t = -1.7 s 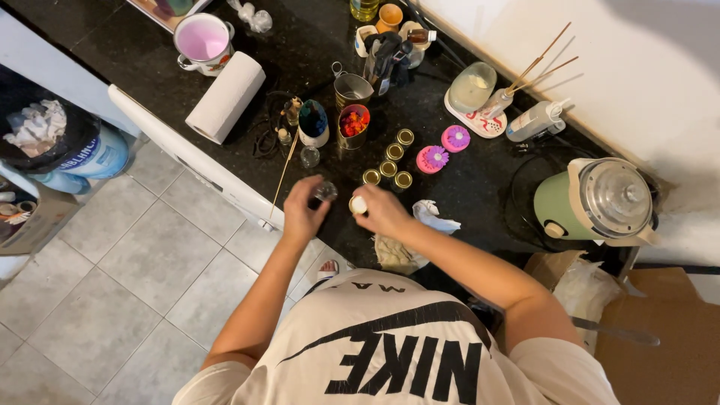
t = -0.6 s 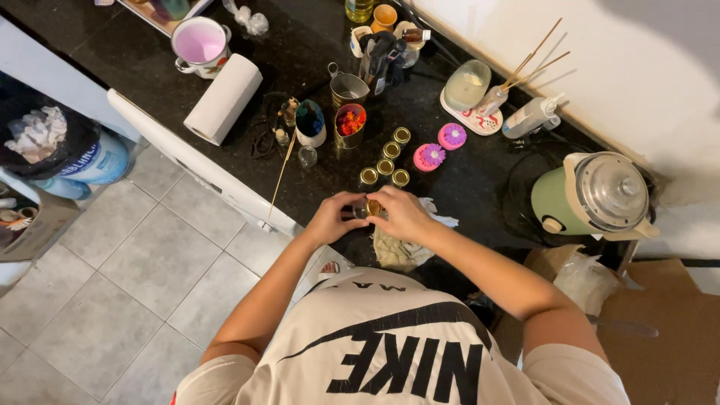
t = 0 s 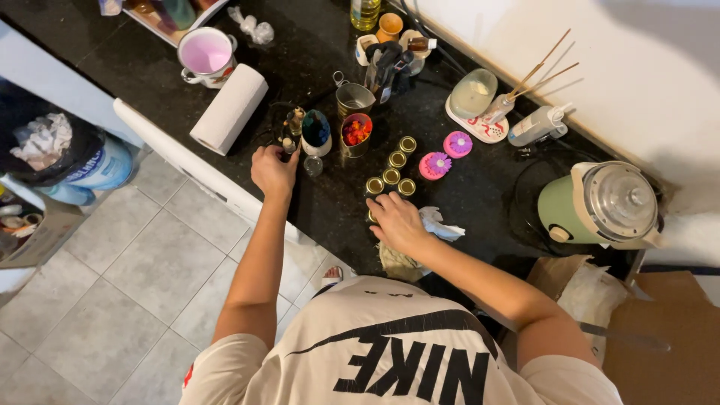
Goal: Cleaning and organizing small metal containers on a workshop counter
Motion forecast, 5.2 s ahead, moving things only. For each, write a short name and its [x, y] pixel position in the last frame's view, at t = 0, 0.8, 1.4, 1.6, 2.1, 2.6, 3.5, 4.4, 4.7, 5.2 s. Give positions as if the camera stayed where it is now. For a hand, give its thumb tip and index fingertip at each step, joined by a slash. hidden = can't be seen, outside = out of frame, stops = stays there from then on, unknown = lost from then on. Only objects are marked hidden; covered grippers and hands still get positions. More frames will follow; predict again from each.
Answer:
small diffuser bottle with cord: [287, 145] [324, 121] [557, 160] [563, 155] [504, 127] [500, 123] [493, 116] stops
small diffuser bottle with cord: [294, 126] [294, 126] [294, 126] [294, 126] [294, 126] [294, 126] [289, 116] [491, 122] [530, 133] [510, 135]
left hand: [297, 154]/[280, 152] [330, 135]/[319, 116] [525, 180]/[535, 169] [524, 167]/[538, 130] [355, 195]/[359, 177] [328, 195]/[327, 178] [297, 123]/[283, 116] [493, 136]/[483, 122] [536, 140]/[536, 122] [496, 226]/[498, 179]
right hand: [372, 228]/[367, 202] [398, 165]/[399, 135] [536, 180]/[529, 151] [548, 170]/[553, 148] [493, 126]/[507, 126] [494, 124]/[510, 123] [416, 151]/[413, 148] [493, 136]/[513, 128] [544, 130]/[562, 145] [516, 136]/[513, 125]

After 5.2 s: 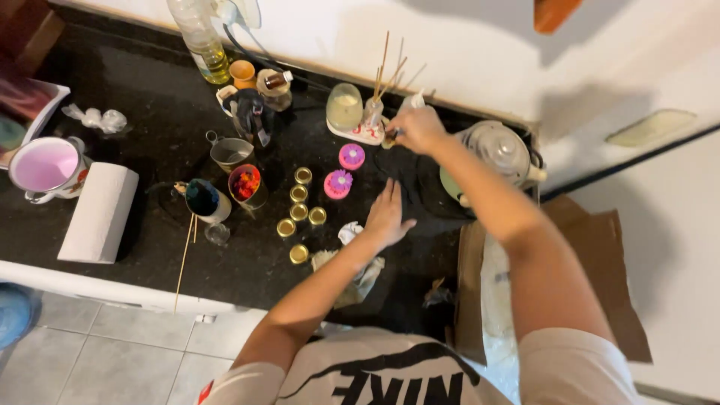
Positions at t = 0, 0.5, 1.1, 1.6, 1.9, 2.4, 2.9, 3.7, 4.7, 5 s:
small diffuser bottle with cord: [389, 139] [374, 124] [360, 128] stops
small diffuser bottle with cord: [181, 188] [181, 188] [181, 188] [180, 180] [178, 155] [365, 147] [368, 133] [365, 128] [357, 133] [357, 133]
black wick trimmer scissors: hidden hidden hidden hidden hidden hidden hidden hidden [167, 124] [292, 226]
left hand: [412, 224]/[396, 182] [375, 256]/[372, 242] [171, 205]/[149, 198] [171, 168]/[168, 172] [169, 141]/[163, 143] [361, 148]/[347, 156] [392, 270]/[388, 232] [335, 270]/[336, 257] [161, 146]/[159, 140] [262, 233]/[266, 228]
right hand: [395, 138]/[389, 129] [381, 126]/[376, 119] [365, 167]/[368, 166] [312, 229]/[311, 225] [285, 198]/[281, 190] [356, 171]/[366, 158] [367, 135]/[366, 129] [371, 130]/[369, 119] [321, 244]/[316, 233] [287, 231]/[277, 209]

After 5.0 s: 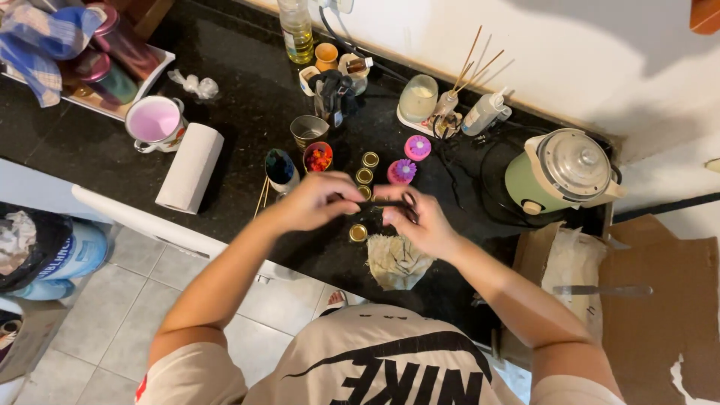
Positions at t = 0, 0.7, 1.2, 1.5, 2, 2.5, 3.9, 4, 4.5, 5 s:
black wick trimmer scissors: [388, 205] [427, 226] [429, 229] [429, 229] [447, 202] [435, 209] [398, 125] [400, 113] [408, 76] [406, 58]
wooden skewers: [262, 198] [262, 198] [262, 198] [262, 198] [262, 198] [262, 198] [367, 123] [374, 114] [385, 69] [386, 38]
black plastic tool: [331, 89] [331, 89] [335, 85] [331, 83] [355, 79] [357, 74] [357, 74] [357, 74] [357, 74] hidden
left hand: [360, 207]/[364, 203] [321, 108]/[337, 59] [334, 108]/[324, 95] [319, 111]/[322, 90] [340, 105]/[344, 88] [252, 196]/[249, 194] [365, 137]/[368, 136] [373, 127]/[372, 129] [354, 90]/[355, 65] [356, 83]/[351, 71]
right hand: [382, 209]/[375, 187] [434, 221]/[421, 227] [434, 223]/[422, 229] [433, 222]/[422, 228] [447, 194]/[436, 196] [441, 203]/[429, 206] [378, 137]/[380, 126] [367, 116]/[372, 111] [381, 71]/[388, 72] [386, 38]/[390, 45]

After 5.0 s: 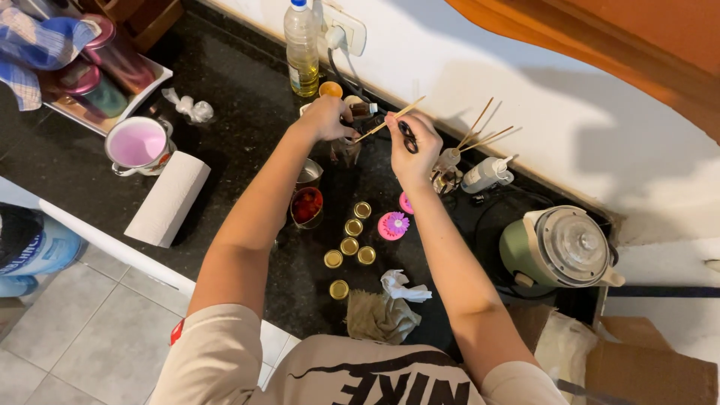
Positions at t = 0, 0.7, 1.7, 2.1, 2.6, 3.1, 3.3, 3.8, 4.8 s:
black wick trimmer scissors: [407, 136] [381, 139] [362, 142] [374, 154] [324, 324] outside outside outside hidden
wooden skewers: [388, 120] [374, 121] [359, 122] [363, 143] stops
left hand: [356, 135]/[352, 121] [350, 143]/[350, 123] [352, 142]/[352, 122] [347, 144]/[349, 117] [292, 385]/[307, 380] outside outside outside outside
right hand: [389, 113]/[392, 120] [364, 123]/[369, 126] [353, 134]/[355, 134] [365, 150]/[369, 137] [320, 257]/[306, 272] outside outside outside outside

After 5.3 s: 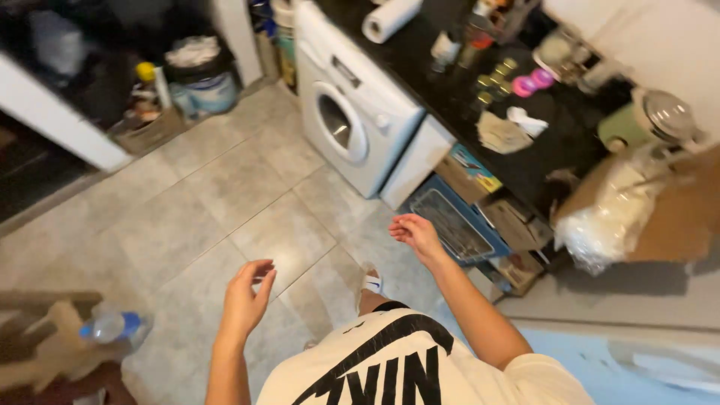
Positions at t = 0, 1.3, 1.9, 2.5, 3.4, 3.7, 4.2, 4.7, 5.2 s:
small gold-lidded jar: [499, 78] [499, 78] [500, 71] [497, 52] stops
small gold-lidded jar: [489, 87] [489, 87] [492, 80] [483, 55] stops
small gold-lidded jar: [477, 107] [477, 107] [477, 107] [479, 91] [495, 62] stops
small gold-lidded jar: [465, 108] [465, 108] [465, 108] [469, 94] [483, 64] stops
small lidless glass jar: hidden [457, 76] [476, 79] [471, 82] stops
stained beige rag: [501, 133] [505, 138] [504, 143] [504, 143] [517, 116] [506, 53] [524, 55] [551, 107] [534, 111]
crumpled white paper towel: [526, 121] [526, 121] [526, 121] [524, 121] [543, 142] [503, 122] [510, 133] [493, 141] [502, 133]
left hand: [273, 273]/[274, 265] [467, 74]/[465, 57] [500, 86]/[494, 39] [515, 97]/[530, 86] [520, 102]/[529, 99] [516, 39]/[524, 31] [531, 42]/[539, 34] [551, 102]/[558, 96] [520, 95]/[530, 91]
right hand: [400, 222]/[393, 221] [517, 122]/[526, 115] [506, 52]/[510, 42] [531, 108]/[539, 99] [532, 126]/[549, 115] [496, 113]/[507, 97] [519, 121]/[515, 112] [478, 133]/[485, 114] [511, 119]/[515, 115]

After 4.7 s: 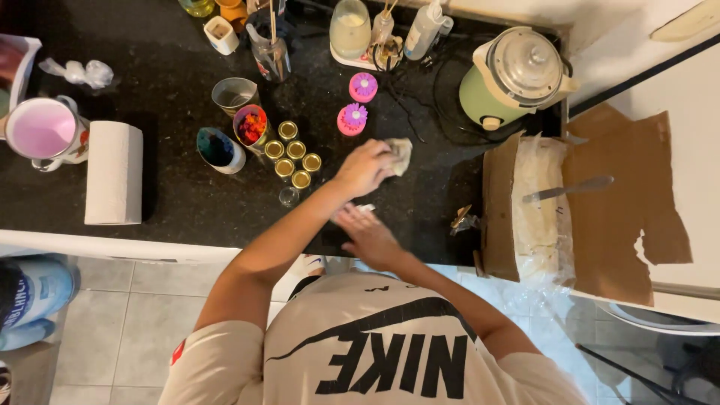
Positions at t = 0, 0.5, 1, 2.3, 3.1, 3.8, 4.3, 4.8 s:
stained beige rag: [396, 156] [380, 163] [380, 163] [380, 163] [369, 174] [394, 192] [394, 192] [381, 163]
crumpled white paper towel: [363, 210] [363, 206] [207, 282] hidden hidden hidden hidden hidden
enamel pot with pink interior: [43, 130] [43, 130] [43, 130] [43, 130] [64, 183] [398, 173] [390, 133] [327, 67]
left hand: [393, 171]/[395, 160] [354, 206]/[362, 191] [209, 277]/[214, 253] [15, 165]/[31, 166] [89, 222]/[60, 217] [381, 187]/[381, 167] [363, 151]/[368, 130] [313, 84]/[303, 72]
right hand: [343, 249]/[334, 218] [365, 195]/[365, 184] [242, 287]/[223, 292] [114, 289]/[114, 292] [369, 184]/[379, 158] [430, 164]/[426, 147] [439, 138]/[433, 117] [374, 178]/[385, 149]

